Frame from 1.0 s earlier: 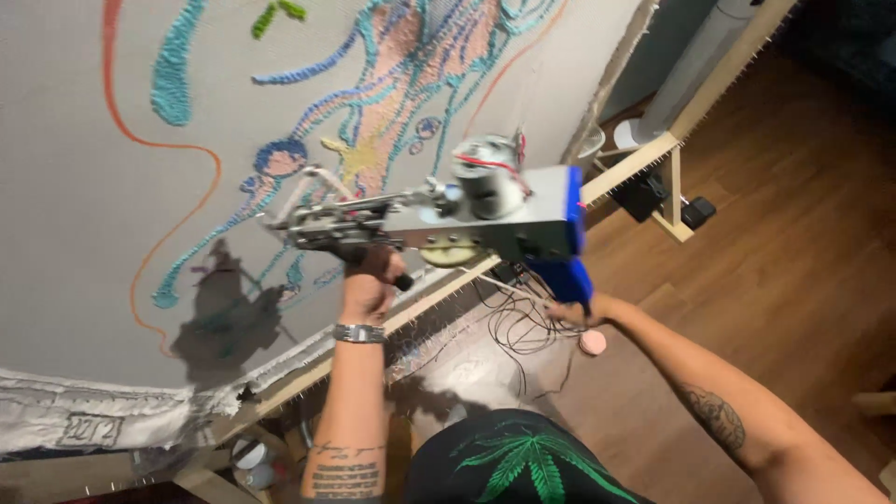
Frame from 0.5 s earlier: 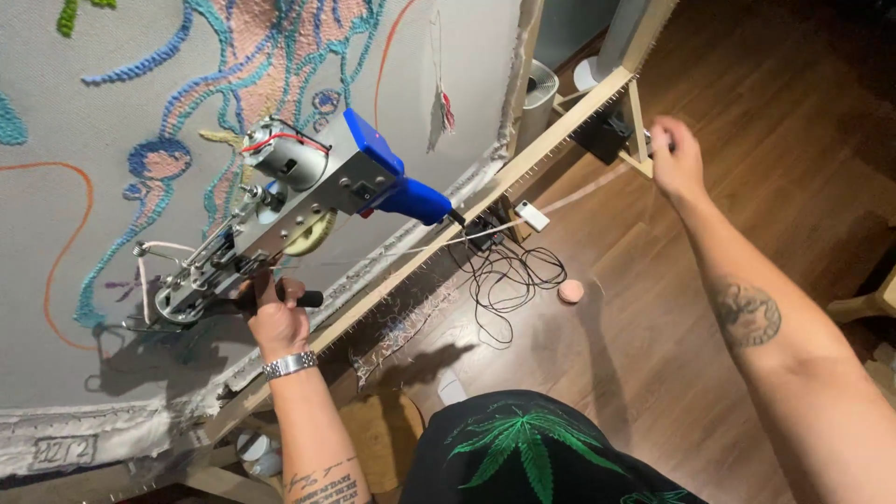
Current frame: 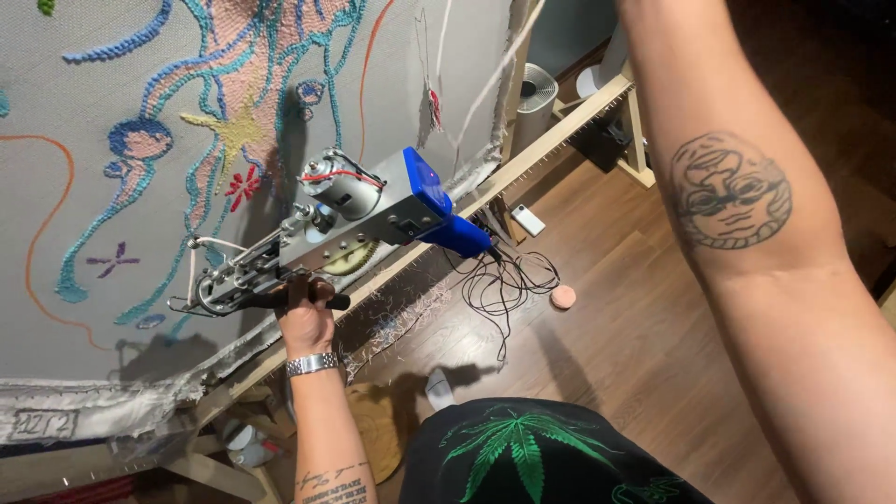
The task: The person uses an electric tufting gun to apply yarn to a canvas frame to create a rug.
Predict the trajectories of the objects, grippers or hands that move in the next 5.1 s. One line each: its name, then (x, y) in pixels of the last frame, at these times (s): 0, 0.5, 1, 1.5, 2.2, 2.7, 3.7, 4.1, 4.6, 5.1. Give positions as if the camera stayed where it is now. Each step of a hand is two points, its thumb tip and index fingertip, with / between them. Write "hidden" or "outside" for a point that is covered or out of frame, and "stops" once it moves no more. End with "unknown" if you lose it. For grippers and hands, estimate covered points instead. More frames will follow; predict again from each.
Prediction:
silver and blue electric tufting gun: (343, 231) (385, 206) (493, 194) (511, 174) (487, 20) (465, 2) (374, 21) (399, 31) (407, 21) (409, 8)
pale pink yarn strand: (490, 87) (451, 208) (417, 314) (424, 260) (383, 145) (370, 131) (357, 136) (358, 118) (345, 141) hidden
left hand: (301, 274)/(301, 283) (333, 240)/(335, 252) (402, 220)/(406, 226) (417, 184)/(418, 191) (376, 40)/(385, 34) (366, 13)/(367, 18) (329, 1)/(338, 10) outside/(337, 5) outside outside
right hand: (490, 25)/outside (520, 202)/(473, 179) (528, 240)/(531, 238) (539, 225)/(538, 219) (470, 94)/(474, 78) (444, 72)/(448, 59) (347, 81)/(358, 61) (376, 104)/(379, 88) (382, 99)/(385, 88) (381, 91)/(385, 74)

